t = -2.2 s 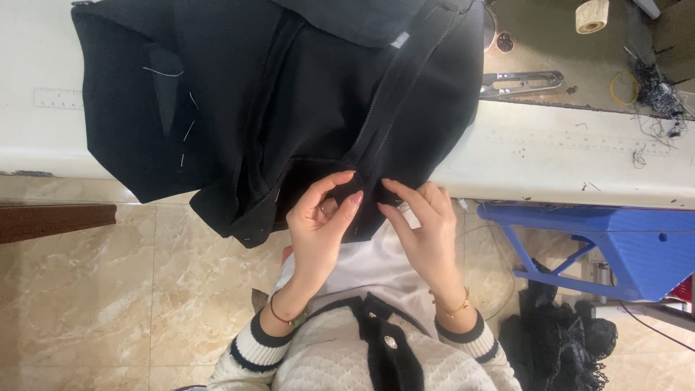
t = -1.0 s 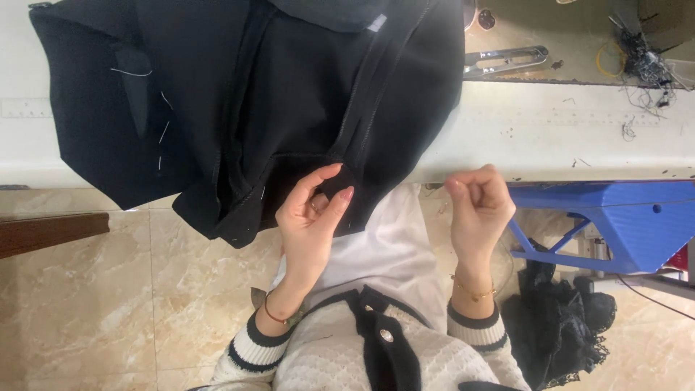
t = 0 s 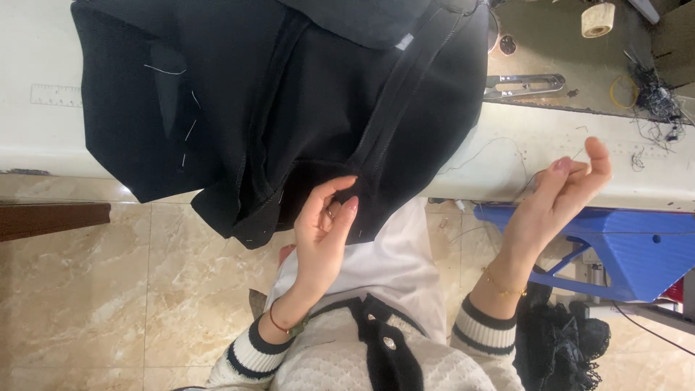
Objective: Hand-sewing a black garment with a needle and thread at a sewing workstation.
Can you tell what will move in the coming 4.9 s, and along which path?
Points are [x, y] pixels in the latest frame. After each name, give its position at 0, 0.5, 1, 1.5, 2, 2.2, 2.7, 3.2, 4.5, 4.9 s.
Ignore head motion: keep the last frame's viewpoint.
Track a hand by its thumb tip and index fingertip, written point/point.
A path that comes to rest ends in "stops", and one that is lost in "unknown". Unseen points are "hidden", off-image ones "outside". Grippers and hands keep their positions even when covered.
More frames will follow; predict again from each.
sewing needle with thread: [433, 207] [418, 211] [385, 208] [381, 206] [381, 206] [381, 206] [381, 206] [376, 206] [409, 206] [398, 206]
left hand: [355, 203]/[354, 185] [372, 213]/[359, 175] [376, 211]/[360, 170] [375, 210]/[360, 170] [376, 213]/[361, 172] [377, 212]/[360, 173] [374, 213]/[359, 172] [371, 215]/[361, 184] [374, 212]/[359, 177] [375, 209]/[359, 176]
right hand: [565, 165]/[585, 142] [428, 209]/[421, 208] [391, 216]/[389, 210] [387, 215]/[385, 207] [386, 212]/[386, 203] [387, 211]/[386, 204] [384, 209]/[383, 203] [382, 209]/[380, 200] [412, 208]/[413, 202] [384, 288]/[382, 276]

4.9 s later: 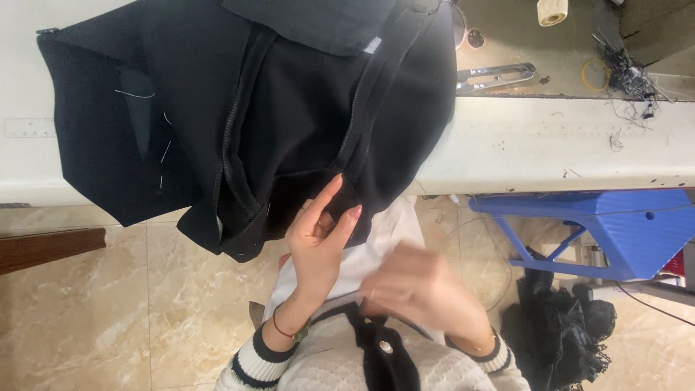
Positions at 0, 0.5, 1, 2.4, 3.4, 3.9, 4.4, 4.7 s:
sewing needle with thread: [380, 209] [366, 211] hidden hidden hidden [360, 222] stops
right hand: [367, 292]/[366, 280] [372, 215]/[374, 205] [588, 192]/[590, 190] [453, 195]/[448, 198] [400, 232]/[396, 223] [361, 236]/[362, 228] stops

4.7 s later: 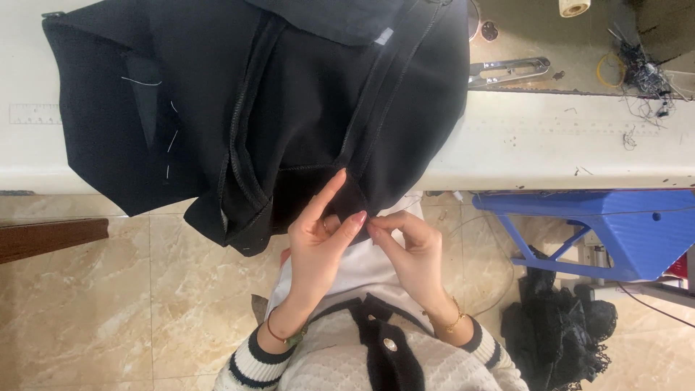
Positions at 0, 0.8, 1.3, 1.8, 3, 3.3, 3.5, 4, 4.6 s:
sewing needle with thread: [369, 217] [365, 213] hidden hidden hidden hidden hidden [385, 228] [373, 217]
left hand: [364, 221]/[344, 176] [364, 220]/[346, 183] [354, 212]/[332, 174] [354, 213]/[330, 174] [348, 210]/[335, 177] [355, 231]/[354, 209] [363, 231]/[356, 202] [362, 224]/[344, 188] [364, 224]/[348, 192]
right hand: [369, 229]/[369, 219] [371, 220]/[371, 209] [665, 214]/[658, 212] [503, 191]/[496, 191] [590, 191]/[589, 184] [563, 195]/[565, 184] [484, 206]/[480, 194] [389, 233]/[390, 227] [377, 227]/[378, 216]

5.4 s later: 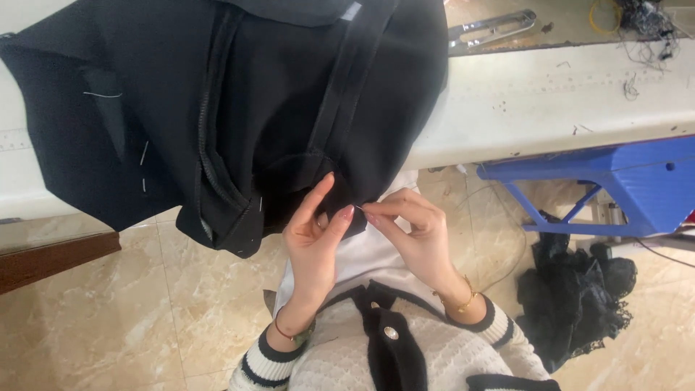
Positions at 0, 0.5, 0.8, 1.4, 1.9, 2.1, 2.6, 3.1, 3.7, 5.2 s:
sewing needle with thread: [359, 207] [358, 210] [359, 210] [363, 208] hidden hidden hidden [366, 208] [374, 204] hidden
right hand: [367, 217]/[364, 206] [367, 215]/[363, 208] [366, 215]/[363, 209] [367, 214]/[370, 201] [471, 182]/[470, 186] [633, 162]/[627, 160] [549, 152]/[542, 156] [368, 212]/[369, 209] [382, 208]/[379, 201] [579, 166]/[588, 151]

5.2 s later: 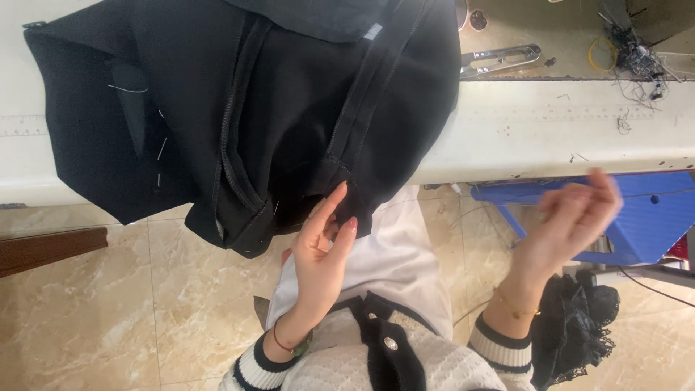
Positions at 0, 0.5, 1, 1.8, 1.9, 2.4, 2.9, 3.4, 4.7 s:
black garment: [253, 113] [255, 115] [256, 114] [257, 117] [255, 116] [254, 117] [251, 116] [233, 82] [260, 102]
sewing needle with thread: hidden [383, 229] [377, 223] [378, 228] [376, 227] hidden hidden hidden [405, 190]
left hand: [353, 223]/[343, 189] [368, 229]/[348, 189] [370, 230]/[349, 189] [373, 229]/[355, 189] [371, 229]/[353, 193] [364, 225]/[341, 189] [338, 210]/[310, 180] [375, 61]/outside [370, 176]/[349, 139]
right hand: [580, 191]/[588, 177] [385, 236]/[386, 228] [380, 235]/[382, 228] [376, 232]/[381, 223] [377, 231]/[384, 216] [416, 236]/[410, 238] [675, 229]/[674, 229] [666, 221]/[651, 218] [409, 190]/[417, 191]

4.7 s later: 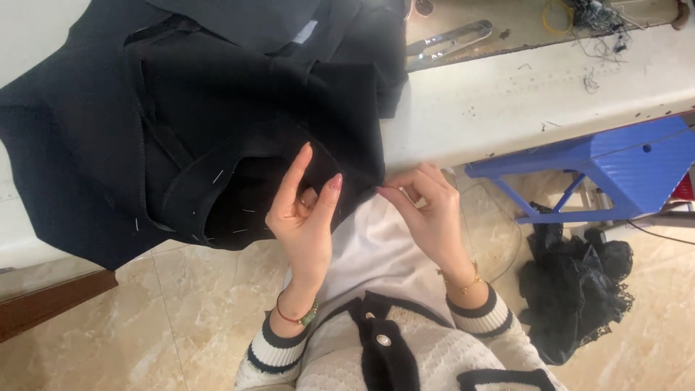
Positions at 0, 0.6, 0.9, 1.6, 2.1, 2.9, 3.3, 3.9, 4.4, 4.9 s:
sewing needle with thread: [376, 189] hidden hidden [357, 199] [356, 198] [357, 202] [357, 202] [365, 188] hidden hidden
left hand: [337, 182]/[308, 150] [334, 183]/[305, 154] [343, 208]/[329, 181] [346, 205]/[327, 173] [347, 205]/[327, 175] [346, 209]/[327, 178] [349, 209]/[331, 178] [349, 204]/[336, 181] [337, 202]/[315, 175] [338, 202]/[317, 173]
right hand: [380, 188]/[388, 188] [486, 163]/[484, 165] [477, 167]/[475, 151] [364, 205]/[365, 200] [365, 206]/[364, 199] [367, 206]/[363, 199] [363, 205]/[362, 198] [376, 198]/[374, 198] [675, 181]/[672, 180] [380, 200]/[388, 172]

